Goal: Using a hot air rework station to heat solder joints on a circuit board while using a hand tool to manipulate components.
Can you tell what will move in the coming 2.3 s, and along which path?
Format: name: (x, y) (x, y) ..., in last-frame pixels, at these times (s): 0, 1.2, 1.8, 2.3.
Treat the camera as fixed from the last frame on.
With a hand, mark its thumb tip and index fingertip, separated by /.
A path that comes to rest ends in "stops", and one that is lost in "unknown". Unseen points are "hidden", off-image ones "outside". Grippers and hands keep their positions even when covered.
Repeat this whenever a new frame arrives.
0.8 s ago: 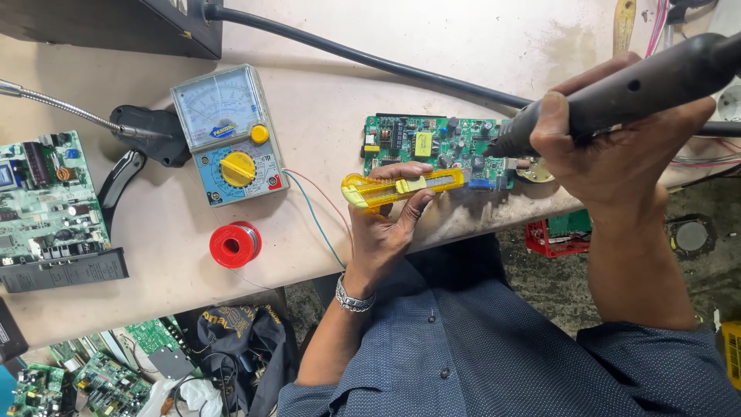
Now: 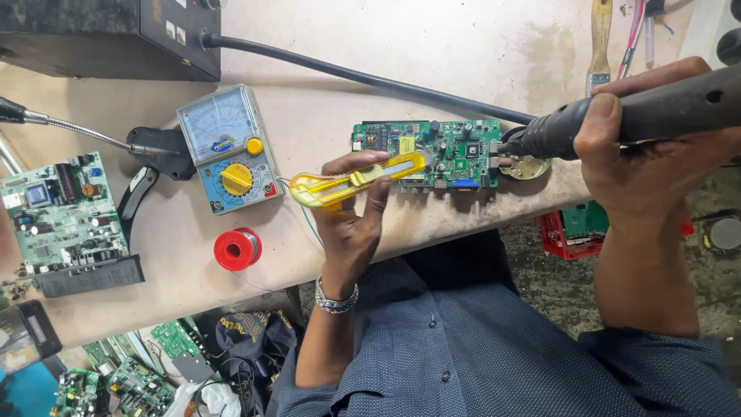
black hot air gun: (637, 115) (637, 129) (690, 91) outside
yellow utility knife: (358, 180) (321, 174) (309, 187) (309, 187)
left hand: (385, 180)/(369, 160) (317, 196)/(353, 205) (443, 203)/(450, 193) outside
right hand: (598, 97)/(650, 80) (599, 115)/(660, 92) (730, 88)/(723, 78) outside

